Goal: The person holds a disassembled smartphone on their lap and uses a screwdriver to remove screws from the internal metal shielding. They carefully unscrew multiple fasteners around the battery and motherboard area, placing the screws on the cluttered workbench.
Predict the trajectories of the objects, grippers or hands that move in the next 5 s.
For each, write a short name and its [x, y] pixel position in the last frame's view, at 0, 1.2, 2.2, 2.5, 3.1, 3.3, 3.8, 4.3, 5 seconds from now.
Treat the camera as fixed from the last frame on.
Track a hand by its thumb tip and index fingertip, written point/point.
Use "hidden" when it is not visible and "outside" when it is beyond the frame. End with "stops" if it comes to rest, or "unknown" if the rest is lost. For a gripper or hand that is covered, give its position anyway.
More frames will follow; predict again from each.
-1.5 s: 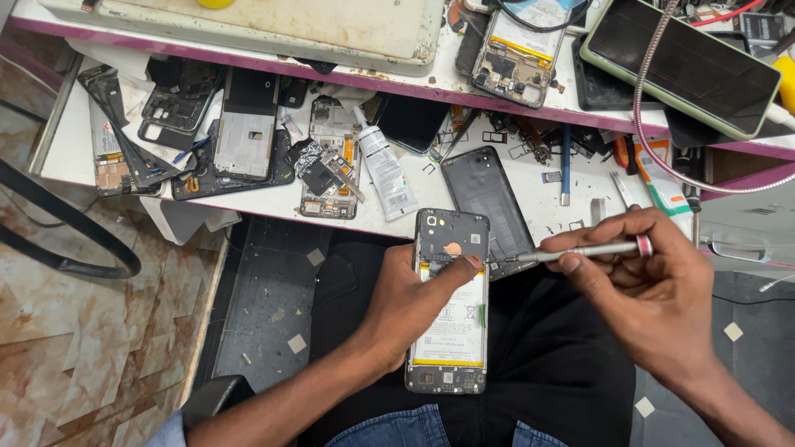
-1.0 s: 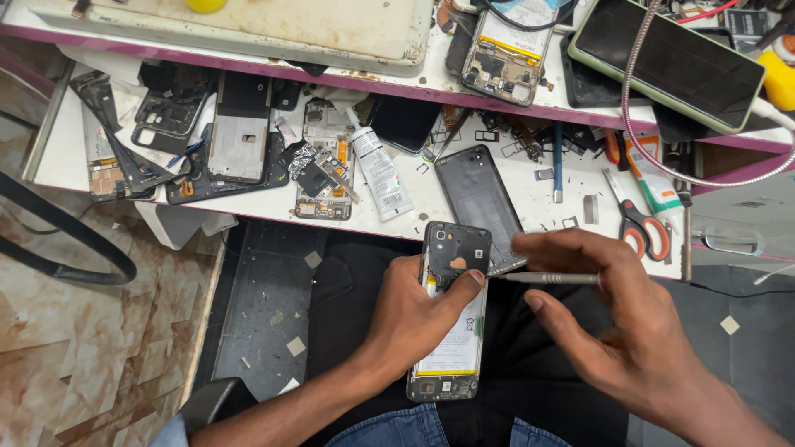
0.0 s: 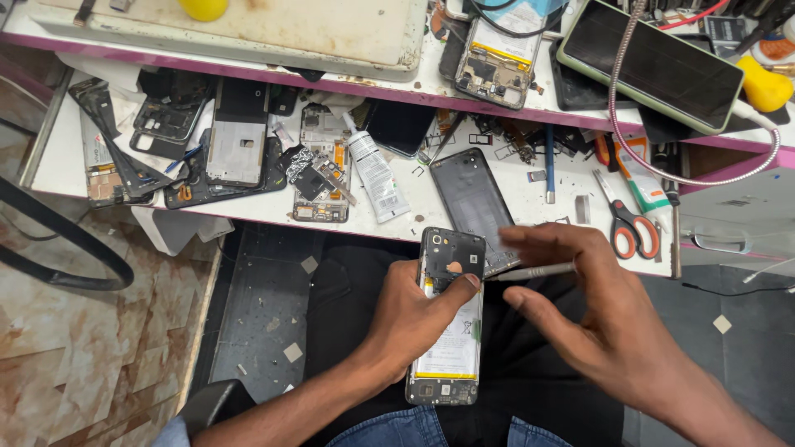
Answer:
opened smartphone with exposed battery: [447, 317] [433, 301] [436, 303] [445, 317] [449, 323] [449, 324] [448, 326] stops
silver screwdriver with red cap: [547, 269] [522, 238] [569, 229] [564, 233] [555, 236] [555, 237] [556, 238] [555, 243] [553, 257]
left hand: [475, 278]/[476, 289] [455, 260]/[455, 270] [462, 270]/[463, 278] [477, 292]/[466, 304] [481, 300]/[471, 312] [482, 302]/[471, 315] [482, 304]/[468, 316] [482, 306]/[464, 325] [483, 306]/[472, 318]
right hand: [520, 297]/[543, 246] [525, 247]/[528, 241] [584, 229]/[591, 218] [582, 230]/[584, 222] [574, 233]/[574, 227] [572, 235]/[574, 227] [569, 238]/[574, 231] [566, 244]/[572, 236] [558, 260]/[575, 251]

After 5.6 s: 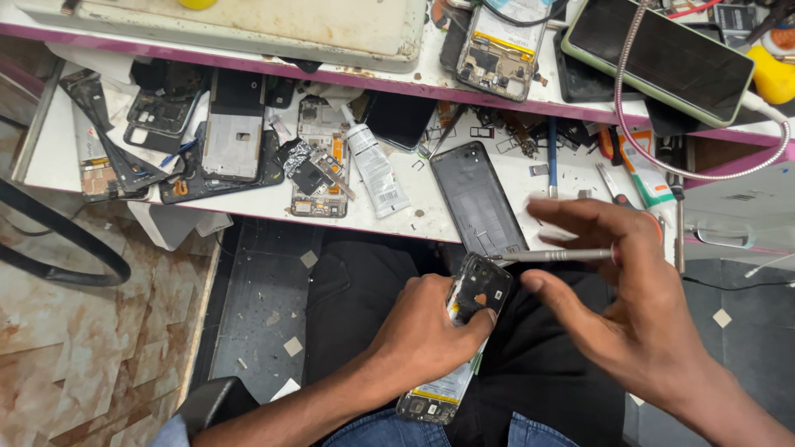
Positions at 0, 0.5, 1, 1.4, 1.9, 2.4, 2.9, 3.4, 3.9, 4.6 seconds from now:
opened smartphone with exposed battery: [456, 339] [457, 345] [457, 348] [453, 344] [451, 343] [451, 343] [448, 317] [448, 308] stops
silver screwdriver with red cap: [558, 256] [564, 266] [558, 258] [576, 231] [524, 229] [524, 227] [580, 234] [580, 239] [574, 240] [571, 268]
left hand: [489, 315]/[480, 318] [493, 324]/[478, 330] [493, 327]/[479, 333] [487, 318]/[468, 328] [485, 319]/[464, 335] [485, 317]/[466, 332] [482, 286]/[475, 294] [478, 275]/[479, 281] [481, 279]/[480, 287] [497, 278]/[489, 281]
right hand: [542, 286]/[575, 221] [543, 268]/[571, 235] [548, 266]/[568, 232] [573, 227]/[589, 225] [539, 235]/[536, 232] [538, 232]/[533, 228] [591, 236]/[604, 225] [587, 238]/[600, 227] [581, 240]/[592, 230] [571, 264]/[600, 256]

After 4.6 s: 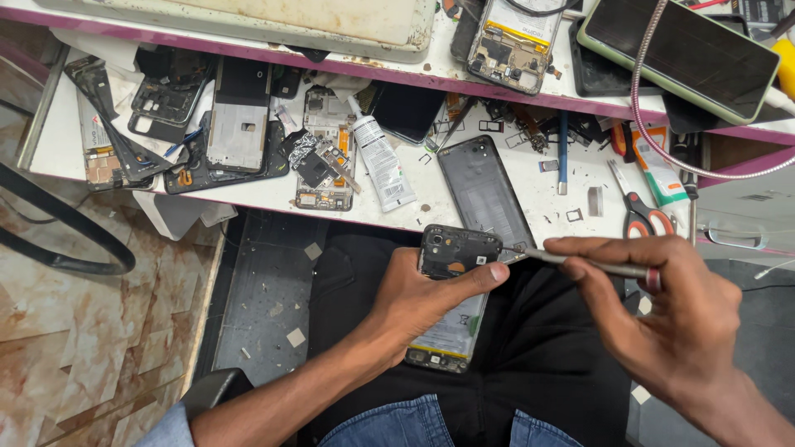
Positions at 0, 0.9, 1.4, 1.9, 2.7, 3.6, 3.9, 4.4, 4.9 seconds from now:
opened smartphone with exposed battery: [451, 300] [446, 302] [447, 304] [448, 308] [449, 314] [450, 320] [449, 319] [441, 310] [439, 307]
silver screwdriver with red cap: [578, 263] [581, 282] [566, 287] [570, 275] [560, 260] [568, 254] [566, 264] [569, 224] [521, 230]
left hand: [502, 273]/[493, 275] [493, 264]/[478, 283] [497, 266]/[477, 288] [492, 265]/[478, 275] [487, 270]/[470, 293] [490, 278]/[475, 297] [489, 274]/[475, 294] [476, 260]/[469, 280] [474, 255]/[469, 274]
right hand: [578, 260]/[608, 252] [579, 279]/[615, 278] [550, 283]/[583, 277] [551, 269]/[586, 270] [545, 277]/[561, 236] [546, 270]/[591, 234] [535, 262]/[575, 255] [573, 227]/[583, 222] [532, 243]/[529, 234]

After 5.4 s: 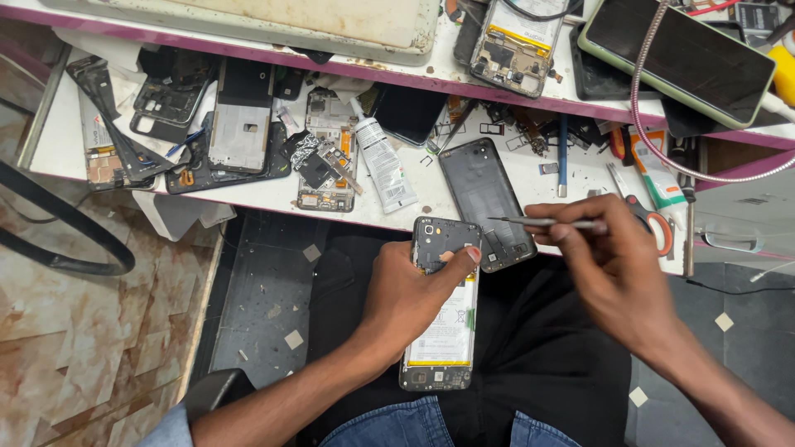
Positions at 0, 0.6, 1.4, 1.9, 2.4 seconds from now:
opened smartphone with exposed battery: [441, 304] [452, 311] [456, 312] [455, 314] [454, 320]
silver screwdriver with red cap: [549, 222] [581, 234] [577, 236] [575, 253] [562, 295]
left hand: [474, 254]/[467, 277] [493, 272]/[480, 291] [501, 279]/[484, 293] [499, 280]/[481, 297] [501, 283]/[487, 293]
right hand: [561, 228]/[559, 223] [597, 230]/[604, 221] [591, 233]/[598, 222] [582, 255]/[596, 243] [545, 291]/[560, 283]

